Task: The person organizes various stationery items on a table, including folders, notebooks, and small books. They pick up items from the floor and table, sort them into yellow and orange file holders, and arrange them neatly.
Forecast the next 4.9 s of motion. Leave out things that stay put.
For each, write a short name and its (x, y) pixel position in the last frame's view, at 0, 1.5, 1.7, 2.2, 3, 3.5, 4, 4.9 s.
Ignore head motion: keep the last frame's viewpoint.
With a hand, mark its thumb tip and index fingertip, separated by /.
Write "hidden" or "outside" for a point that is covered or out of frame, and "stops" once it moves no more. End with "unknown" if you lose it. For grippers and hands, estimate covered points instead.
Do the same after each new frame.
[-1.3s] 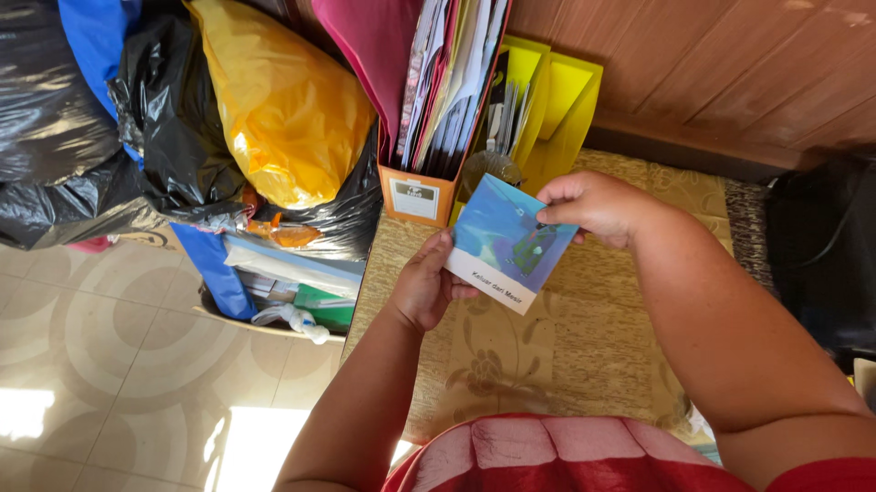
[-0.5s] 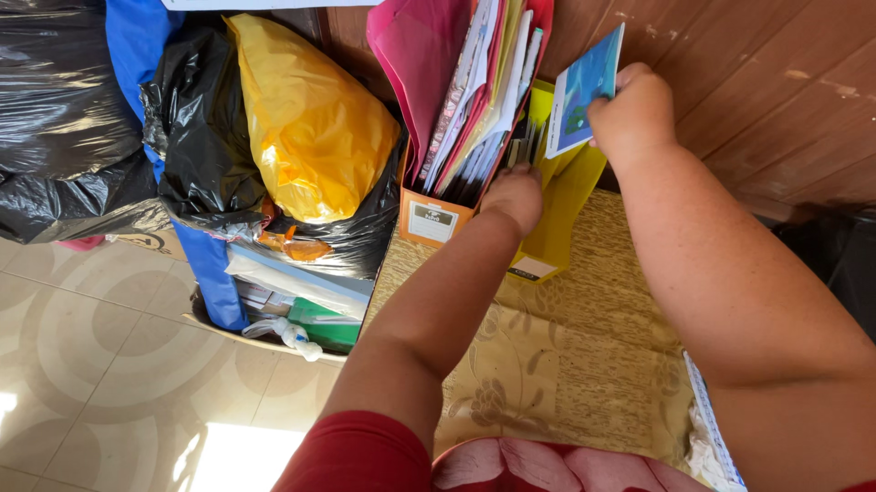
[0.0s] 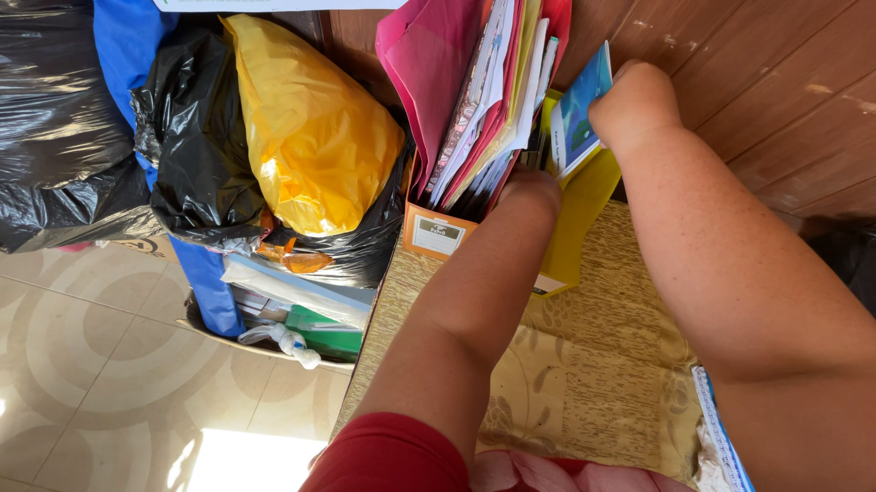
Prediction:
small blue and white booklet: (580, 109) (562, 133) (555, 125) hidden hidden hidden hidden hidden
stack of booklets with red 89 cover: hidden hidden hidden hidden (781, 451) (781, 451) (806, 464) (794, 460)
left hand: (536, 188)/(527, 177) (536, 193)/(516, 180) (537, 194)/(516, 180) (537, 215)/(525, 185) (613, 226)/(629, 205) (639, 376)/(652, 369) (750, 458)/(751, 455) (747, 425)/(734, 414)
right hand: (604, 109)/(609, 102) (564, 147)/(564, 139) (553, 159)/(551, 156) (642, 173)/(633, 168) (845, 432)/(836, 417) outside outside/(817, 483) outside/(813, 477)

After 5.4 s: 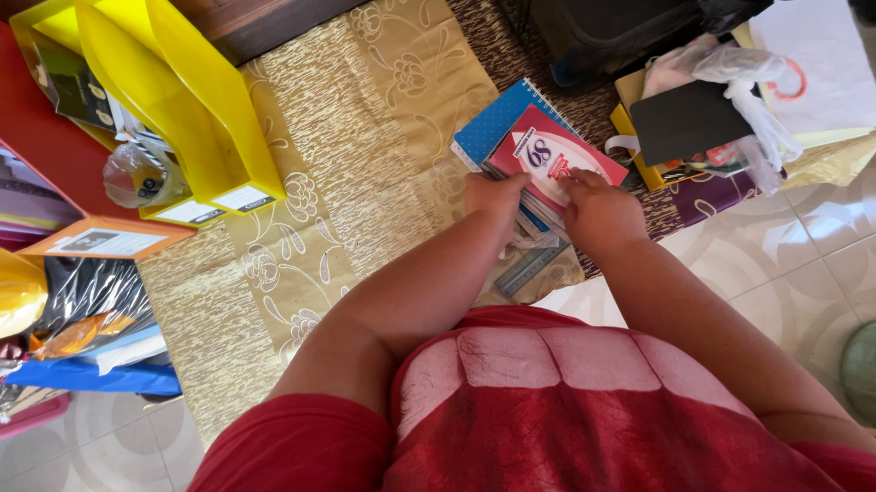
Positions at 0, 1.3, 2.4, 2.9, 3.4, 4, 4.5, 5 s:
stack of booklets with red 89 cover: (553, 164) (392, 250) (374, 281) stops
blue spiral notebook: (498, 127) (532, 163) (413, 230) (440, 233) (417, 211) (317, 176) (176, 179) (181, 59)
purple spiral notebook: hidden hidden (467, 196) (509, 195) stops
left hand: (528, 173)/(495, 176) (354, 221)/(328, 203) (402, 223)/(414, 218) (418, 250)/(398, 221) (360, 246)/(351, 207) (256, 262)/(208, 254) (97, 260)/(117, 252) (142, 130)/(96, 95)
right hand: (573, 204)/(562, 180) (560, 188)/(606, 149) (436, 279)/(450, 224) (574, 187)/(594, 140) (462, 226)/(462, 186) (322, 231)/(313, 220) (244, 290)/(215, 271) (339, 228)/(332, 219)

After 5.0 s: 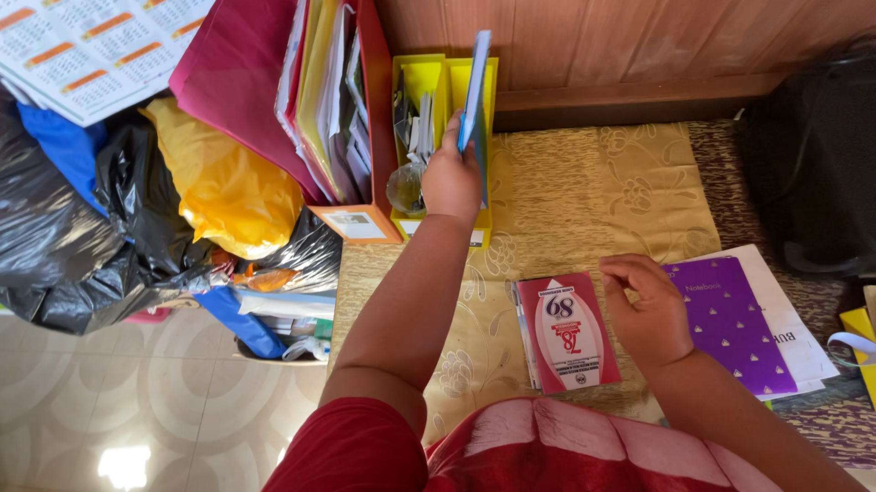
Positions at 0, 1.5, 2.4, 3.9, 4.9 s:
blue spiral notebook: (475, 102) (456, 105) stops
purple spiral notebook: (730, 325) (704, 303) (726, 257) (551, 220) (510, 165)
left hand: (470, 143)/(458, 110) (510, 174)/(460, 138) (626, 269)/(623, 249) (479, 184)/(468, 169) (475, 196)/(478, 173)
right hand: (604, 277)/(601, 268) (701, 330)/(776, 316) (778, 283)/(776, 252) (556, 244)/(551, 247) (539, 182)/(527, 165)

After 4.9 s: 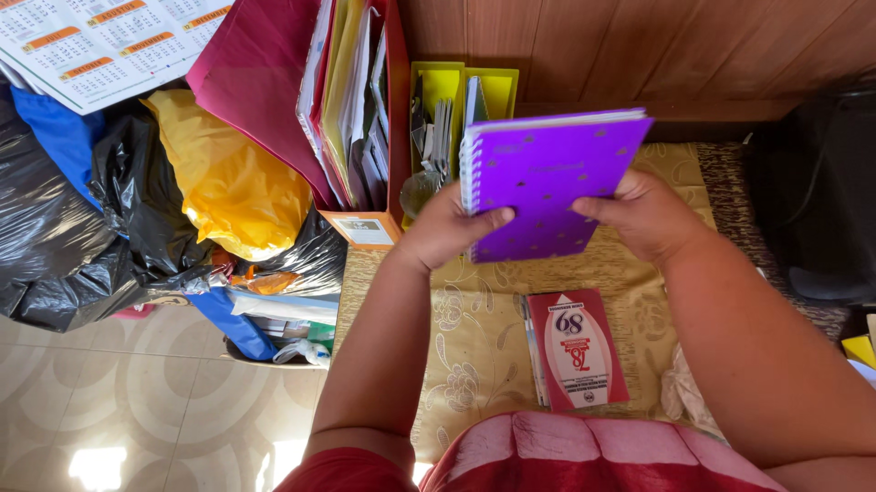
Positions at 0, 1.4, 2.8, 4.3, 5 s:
blue spiral notebook: (474, 101) (494, 183) (474, 112) (480, 168) (480, 168)
purple spiral notebook: (550, 186) (568, 126) (492, 122) (488, 140) (488, 140)
white Buku Tabungan booklet: (765, 323) (765, 323) (765, 323) (760, 346) (774, 336)
left hand: (512, 215)/(515, 191) (491, 141)/(496, 113) (470, 145)/(462, 130) (594, 346)/(590, 323) (677, 348)/(681, 337)
right hand: (575, 204)/(565, 187) (609, 134)/(581, 156) (487, 181)/(493, 144) (777, 363)/(820, 341) (803, 333)/(793, 318)

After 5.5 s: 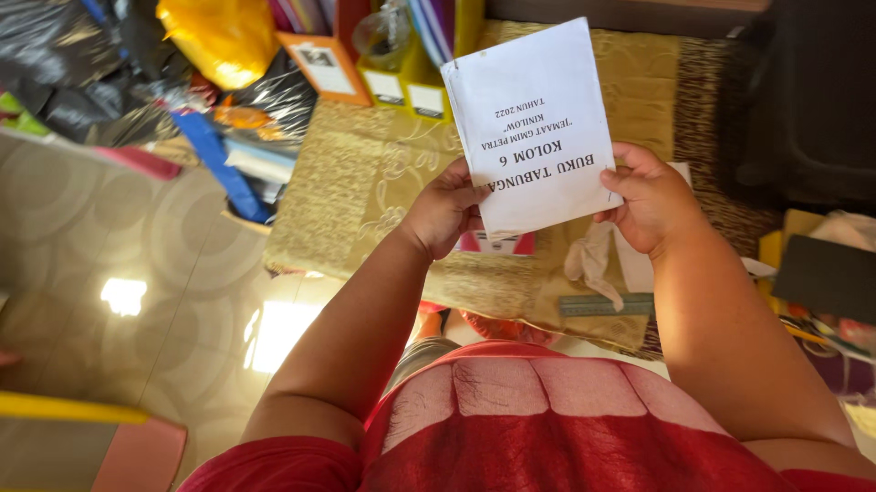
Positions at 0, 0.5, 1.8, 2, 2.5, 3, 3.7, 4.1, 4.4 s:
white Buku Tabungan booklet: (531, 128) (440, 106) outside outside outside outside stops
white printed envelope: (638, 257) (638, 257) (638, 257) (638, 257) (638, 257) (638, 257) (714, 130) (697, 35) (576, 32)
left hand: (489, 189)/(499, 161) (407, 174)/(399, 148) outside outside outside (464, 5)/outside (501, 95)/(499, 75) (576, 127)/(576, 127) (534, 100)/(543, 97)
right hand: (603, 171)/(593, 151) (501, 140)/(492, 131) (664, 118)/(643, 122) (682, 142)/(661, 144) (686, 135)/(665, 137) (773, 205)/(769, 209) (717, 213)/(737, 210) (711, 165)/(729, 157) (629, 136)/(629, 134)

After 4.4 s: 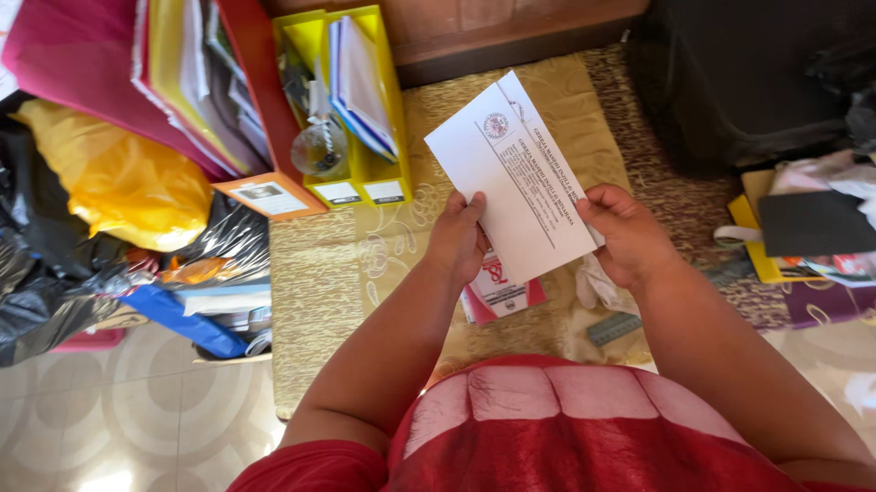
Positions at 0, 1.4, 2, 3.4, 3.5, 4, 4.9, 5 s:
blue spiral notebook: (348, 102) (348, 102) (348, 102) (348, 102) (348, 102) (337, 73) (345, 52) (361, 45)
purple spiral notebook: (356, 107) (356, 107) (356, 107) hidden hidden (340, 68) (350, 46) (367, 41)
white Buku Tabungan booklet: (365, 82) (365, 82) (365, 82) (365, 82) (365, 82) (368, 75) (375, 46) (389, 42)
white printed envelope: (513, 178) (446, 218) (448, 207) (348, 33) (356, 35) (357, 47) (370, 37) (387, 29)
left hand: (481, 194)/(487, 187) (407, 212)/(426, 211) (423, 211)/(439, 207) (312, 188)/(319, 184) (315, 169)/(321, 165) (352, 124)/(317, 97) (373, 108)/(343, 69) (383, 113)/(359, 72)
right hand: (580, 206)/(579, 204) (462, 242)/(455, 227) (478, 225)/(471, 219) (344, 82)/(352, 83) (348, 86)/(360, 83) (317, 48)/outside (419, 74)/(426, 59) (479, 118)/(478, 115)

